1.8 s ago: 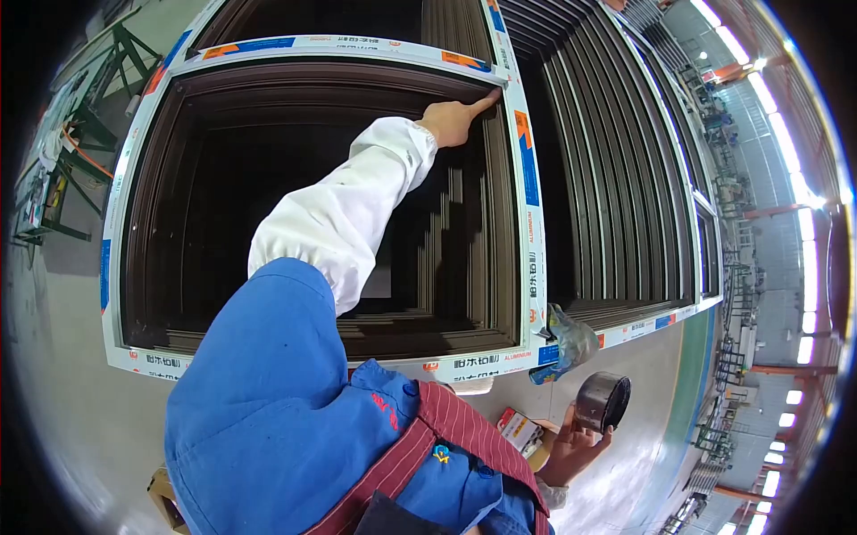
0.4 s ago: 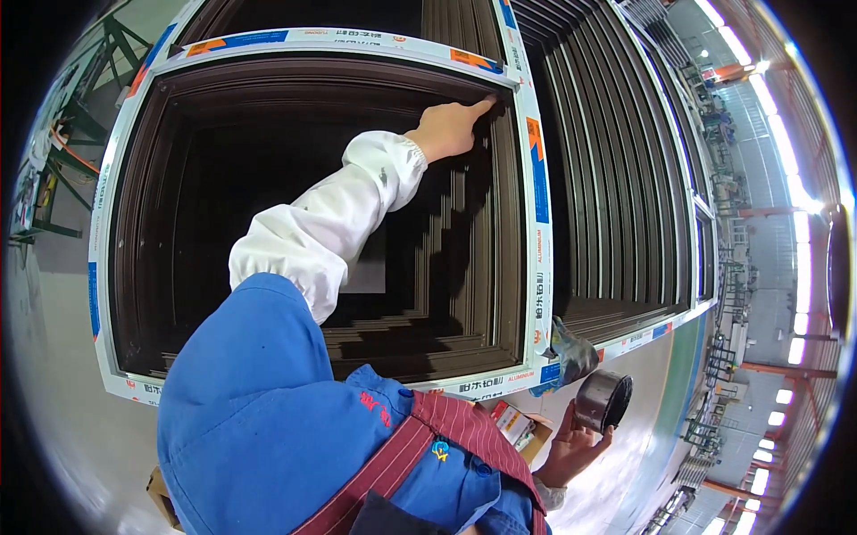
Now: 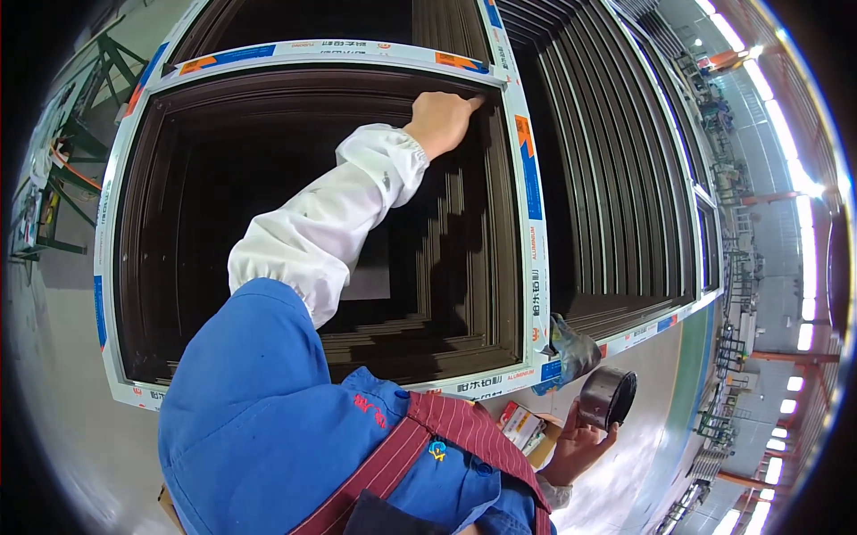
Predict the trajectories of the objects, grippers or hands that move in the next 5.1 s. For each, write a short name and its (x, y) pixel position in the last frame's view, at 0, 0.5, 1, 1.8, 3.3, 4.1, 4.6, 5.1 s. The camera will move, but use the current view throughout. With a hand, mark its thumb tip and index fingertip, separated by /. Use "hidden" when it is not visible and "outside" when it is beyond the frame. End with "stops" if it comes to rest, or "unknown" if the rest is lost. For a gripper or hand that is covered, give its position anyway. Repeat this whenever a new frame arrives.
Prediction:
round metal pot of black paste: (608, 399) (608, 399) (608, 402) (582, 410) (583, 406) (589, 414) stops
left hand: (457, 111)/(481, 96) (450, 126)/(469, 95) (472, 164)/(485, 129) (414, 114)/(439, 98) (446, 145)/(478, 106) (455, 152)/(483, 112) (444, 147)/(466, 114) (447, 143)/(470, 121)
right hand: (620, 427)/(603, 399) (619, 426)/(603, 399) (616, 431)/(603, 403) (610, 451)/(601, 409) (603, 448)/(595, 406) (606, 457)/(597, 415) stops

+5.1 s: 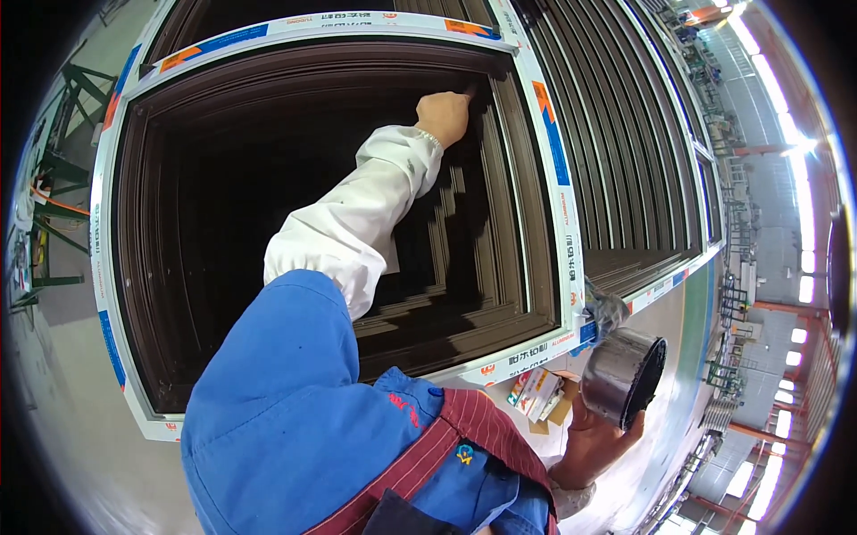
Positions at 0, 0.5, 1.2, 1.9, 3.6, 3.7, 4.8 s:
round metal pot of black paste: (624, 377) (622, 376) (620, 378) (589, 359) hidden hidden hidden
left hand: (453, 113)/(474, 89) (439, 109)/(464, 84) (439, 111)/(463, 86) (553, 223)/(587, 199) (475, 300)/(542, 311) (477, 295)/(543, 307) (493, 304)/(529, 314)
right hand: (643, 419)/(634, 377) (641, 416)/(633, 376) (638, 417)/(630, 378) (616, 396)/(600, 358) unknown

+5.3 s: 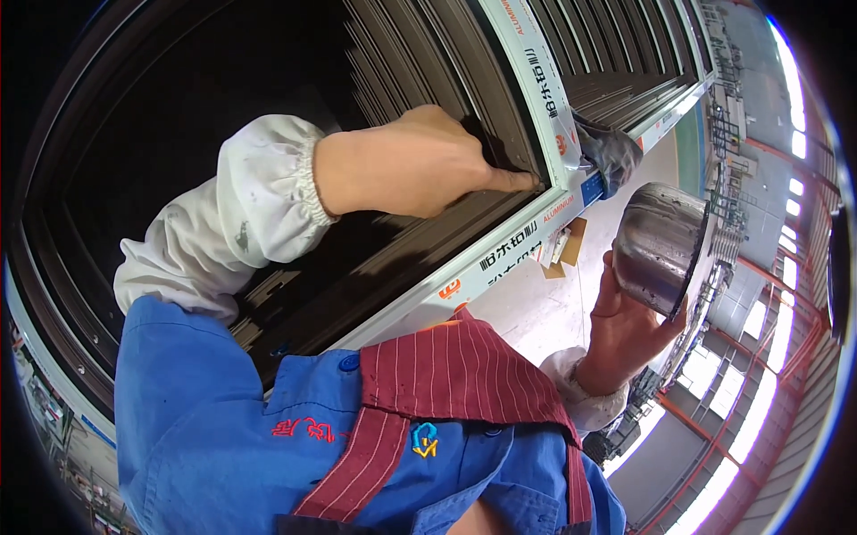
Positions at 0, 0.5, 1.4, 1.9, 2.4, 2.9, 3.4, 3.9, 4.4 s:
left hand: (449, 178)/(508, 174) (454, 185)/(526, 180) (456, 187)/(486, 198) (476, 207)/(529, 192) (427, 201)/(515, 180) (450, 159)/(531, 183) (444, 184)/(540, 198) (430, 134)/(524, 148) (439, 197)/(538, 209)

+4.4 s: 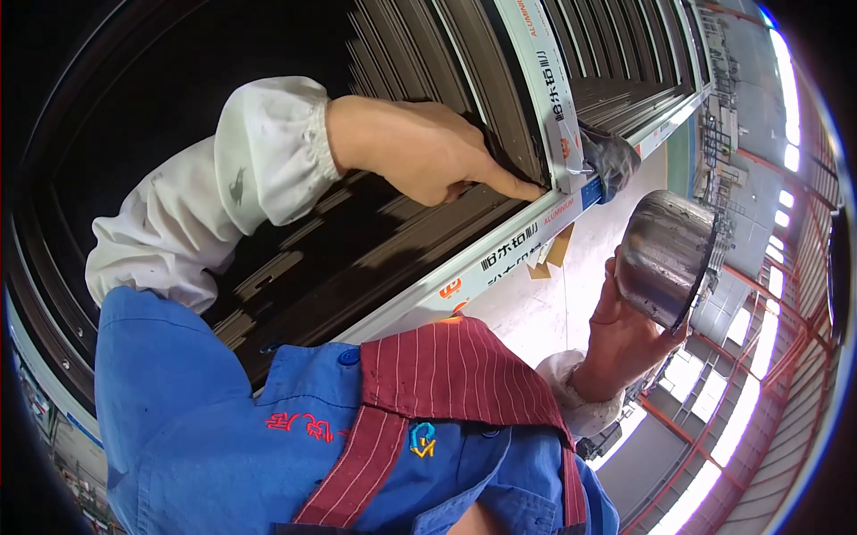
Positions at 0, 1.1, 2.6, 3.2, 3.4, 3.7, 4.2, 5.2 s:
round metal pot of black paste: hidden (675, 250) (660, 196) (667, 201) (669, 202) (671, 204) (674, 206) (672, 212)
left hand: (448, 186)/(545, 201) (468, 177)/(500, 170) (418, 150)/(505, 151) (424, 170)/(507, 180) (434, 141)/(511, 171) (431, 138)/(509, 165) (430, 168)/(502, 168) (437, 148)/(491, 148)

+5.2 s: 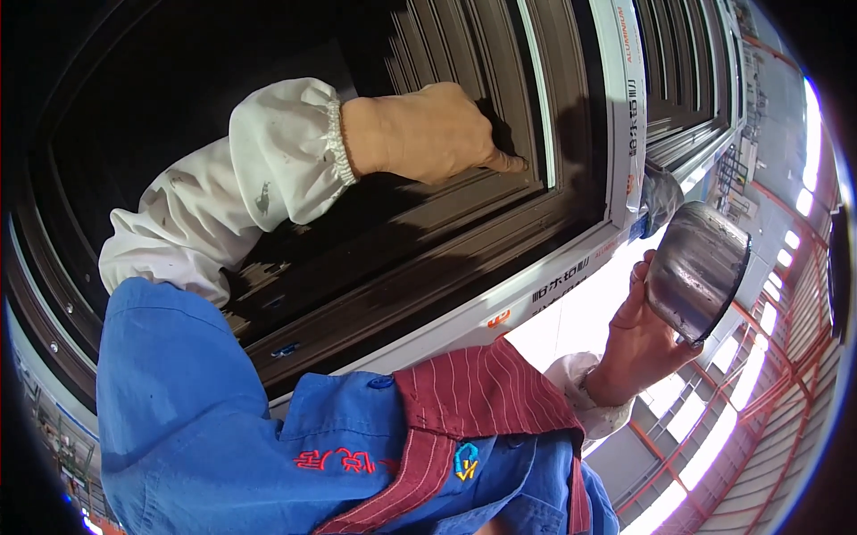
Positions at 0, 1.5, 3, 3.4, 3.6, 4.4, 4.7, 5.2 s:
round metal pot of black paste: (698, 272) (667, 230) (205, 510) (205, 486) (195, 478) (198, 499) (207, 499) (204, 494)
left hand: (461, 152)/(521, 161) (364, 162)/(431, 135) outside/(185, 503) (233, 521)/(209, 497) (228, 519)/(205, 491) outside/(204, 507) stops
right hand: (697, 342)/(686, 261) (695, 305)/(682, 244) outside (199, 510)/(202, 506) (181, 511)/(192, 513) (139, 341)/(135, 412) (143, 354)/(146, 423) (142, 352)/(133, 418)

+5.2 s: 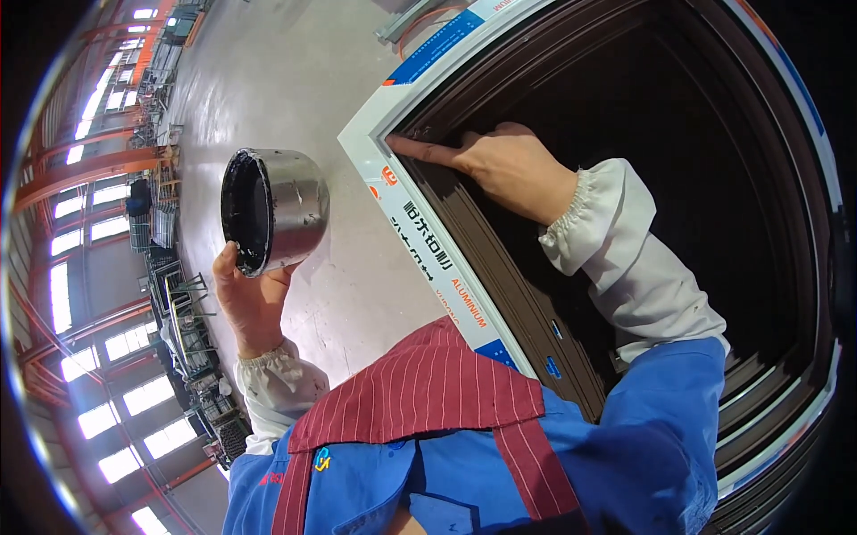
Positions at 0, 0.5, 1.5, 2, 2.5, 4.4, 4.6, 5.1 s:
round metal pot of black paste: (274, 210) (277, 221) (281, 230) (279, 232) (283, 230) (274, 220) (267, 214) (276, 215)
left hand: (225, 253)/(250, 212) (228, 259)/(250, 223) (233, 267)/(254, 232) (230, 268)/(252, 234) (232, 265)/(254, 234) (237, 259)/(261, 221) (235, 253)/(257, 214) (239, 248)/(261, 211)
right hand: (472, 158)/(398, 135) (473, 173)/(415, 138) (479, 184)/(428, 165) (460, 137)/(405, 137) (473, 123)/(424, 121) (557, 183)/(507, 159) (510, 188)/(457, 156) (475, 163)/(423, 149)

